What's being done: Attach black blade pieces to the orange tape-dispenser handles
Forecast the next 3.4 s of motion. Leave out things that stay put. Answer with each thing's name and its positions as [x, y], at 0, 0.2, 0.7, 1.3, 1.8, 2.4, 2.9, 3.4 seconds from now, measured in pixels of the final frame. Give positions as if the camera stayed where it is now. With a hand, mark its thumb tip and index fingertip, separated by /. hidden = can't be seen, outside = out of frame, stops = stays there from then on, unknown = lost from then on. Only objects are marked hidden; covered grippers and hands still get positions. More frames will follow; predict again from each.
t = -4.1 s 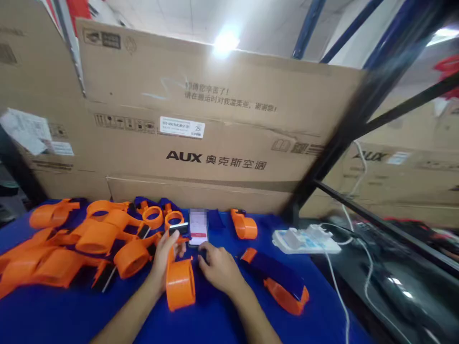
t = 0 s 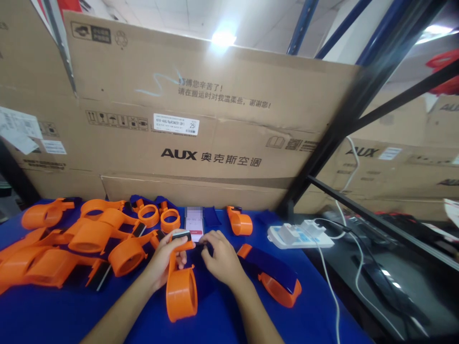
orange tape dispenser: [180, 283] [183, 285] [170, 269] [176, 273] [181, 288] [179, 283] [160, 268] [178, 280]
black roller piece: [182, 237] [185, 241] [201, 244] [190, 248] hidden hidden [184, 248] [184, 248]
silver metal blade: [181, 232] [184, 237] hidden hidden [192, 236] [196, 235] [217, 234] [206, 269]
left hand: [188, 236]/[187, 236] [193, 239]/[191, 237] [170, 221]/[179, 227] [176, 224]/[181, 233] [186, 230]/[193, 239] [193, 236]/[193, 239] [163, 216]/[171, 219] [180, 227]/[186, 233]
right hand: [208, 247]/[200, 243] [196, 248]/[190, 234] [207, 246]/[205, 243] [195, 253]/[192, 249] [197, 239]/[194, 236] [203, 236]/[203, 240] [225, 233]/[225, 238] [216, 271]/[211, 263]

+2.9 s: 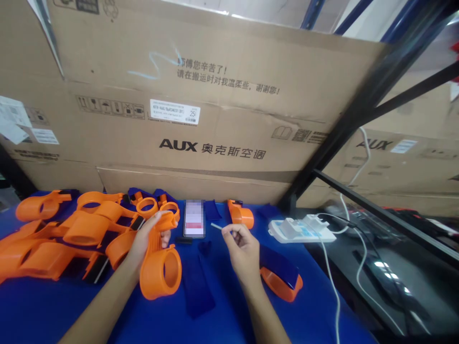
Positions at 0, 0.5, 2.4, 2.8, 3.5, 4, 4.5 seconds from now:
orange tape dispenser: [159, 261] [176, 274] [155, 297] [134, 278] [106, 287] [77, 296] [77, 296]
silver metal blade: [217, 227] [205, 263] [208, 264] [208, 264] [208, 264] [210, 257] [195, 252]
left hand: [161, 209]/[170, 212] [179, 221]/[185, 226] [157, 285]/[160, 257] [135, 283]/[139, 248] unknown
right hand: [225, 228]/[225, 232] [216, 265]/[211, 257] [192, 332]/[186, 302] [205, 268]/[206, 245] [212, 270]/[209, 249] [217, 260]/[213, 264] [201, 252]/[201, 256]

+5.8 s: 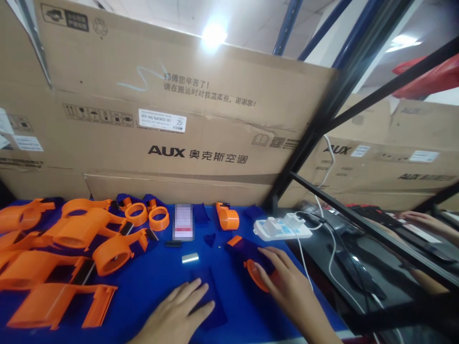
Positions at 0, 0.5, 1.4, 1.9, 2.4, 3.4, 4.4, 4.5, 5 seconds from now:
orange tape dispenser: [257, 270] [261, 263] [180, 262] [178, 263] [182, 263] [179, 264] [183, 271] [182, 272] [186, 275]
black roller piece: hidden hidden [181, 221] [179, 221] [177, 221] [177, 223] [182, 230] stops
silver metal blade: hidden hidden [181, 217] [179, 217] [177, 217] [176, 219] [182, 225] stops
translucent blue plastic cover: [208, 296] [247, 287] [242, 249] stops
translucent blue plastic cover: [252, 253] [265, 244] [180, 241] [180, 240] [181, 239] [244, 254] [243, 258] stops
left hand: outside/[216, 302] [243, 292]/[248, 252] [179, 225]/[181, 221] [178, 223]/[180, 225] [177, 226]/[178, 226] [175, 226]/[172, 235] [185, 231]/[184, 230] [185, 230]/[183, 231] [186, 230]/[187, 234]
right hand: [260, 263]/[259, 248] [279, 255]/[277, 240] [184, 232]/[188, 236] [187, 231]/[183, 237] [185, 230]/[182, 237] [241, 235]/[241, 241] [192, 240]/[192, 224] stops

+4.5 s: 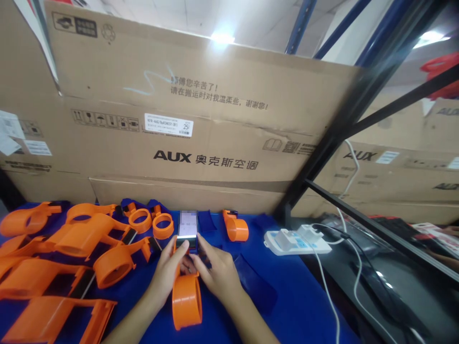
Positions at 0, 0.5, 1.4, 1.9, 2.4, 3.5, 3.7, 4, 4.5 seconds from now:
orange tape dispenser: [186, 290] [189, 293] [191, 293] [190, 292] [182, 278] [168, 284] [154, 280] [169, 286] [185, 300]
black roller piece: [186, 244] [189, 245] [185, 245] [183, 244] [175, 238] [207, 238] [195, 255] [193, 254] hidden
silver metal blade: [186, 238] [189, 239] hidden hidden hidden hidden hidden hidden [196, 247]
left hand: [189, 241]/[188, 242] [191, 242]/[191, 246] [195, 245]/[195, 238] [191, 242]/[194, 237] [177, 233]/[179, 226] [172, 229]/[176, 230] [163, 227]/[165, 232] [175, 231]/[180, 233] [199, 251]/[195, 244]
right hand: [197, 255]/[197, 234] [200, 255]/[197, 233] [199, 261]/[192, 239] [200, 255]/[192, 237] [227, 239]/[227, 247] [211, 244]/[208, 238] [205, 258]/[202, 253] [205, 256]/[200, 252] [199, 248]/[198, 248]

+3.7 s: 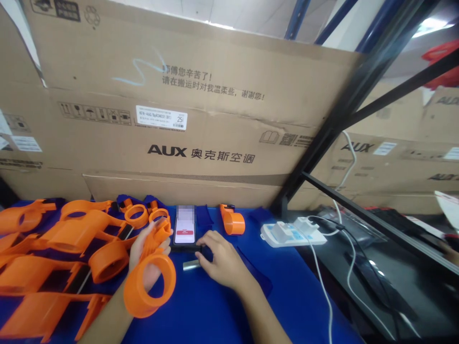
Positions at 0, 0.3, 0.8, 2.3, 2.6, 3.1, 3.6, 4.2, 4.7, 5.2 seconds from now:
orange tape dispenser: [149, 273] [164, 279] [180, 292] [176, 261] [197, 250] [292, 283] [282, 279] [270, 268] [266, 258] [267, 255]
silver metal blade: hidden hidden [192, 241] [158, 221] [169, 226] [185, 235] [186, 245] [198, 265] stops
left hand: [158, 222]/[160, 227] [170, 226]/[176, 227] [194, 244]/[191, 238] [163, 224]/[164, 218] [176, 230]/[174, 219] [183, 238]/[184, 229] [191, 247]/[193, 245] [202, 267]/[206, 264] stops
right hand: [201, 251]/[199, 247] [201, 249]/[196, 245] [195, 242]/[193, 242] [179, 283]/[178, 240] [199, 257]/[199, 231] [287, 291]/[289, 267] [279, 289]/[285, 266] [271, 276]/[271, 258] [271, 260]/[259, 246] [272, 260]/[257, 249]

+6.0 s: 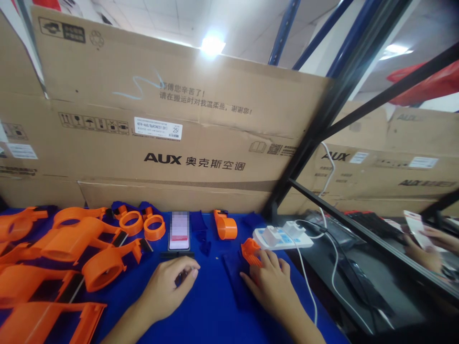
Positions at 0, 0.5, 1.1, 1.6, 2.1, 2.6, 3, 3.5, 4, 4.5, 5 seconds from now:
orange tape dispenser: [258, 262] [266, 271] stops
orange tape dispenser: [226, 226] [226, 226] [225, 227] [178, 269] [183, 286] [175, 286] [179, 288] [178, 290] [175, 293] [173, 296] [172, 297]
left hand: [195, 270]/[200, 270] [194, 270]/[199, 270] [191, 257]/[195, 254] [173, 239]/[177, 231] [179, 240]/[185, 234] [176, 238]/[181, 235] [177, 240]/[180, 236] [176, 241]/[179, 242] [177, 242]/[181, 238] stops
right hand: [244, 269]/[253, 275] [235, 237]/[241, 230] [224, 228]/[226, 216] [195, 257]/[189, 237] [190, 250]/[189, 233] [188, 252]/[186, 237] [185, 252]/[190, 265] [185, 252]/[188, 266] [185, 253]/[177, 262] [186, 257]/[174, 257] [184, 257]/[185, 271]

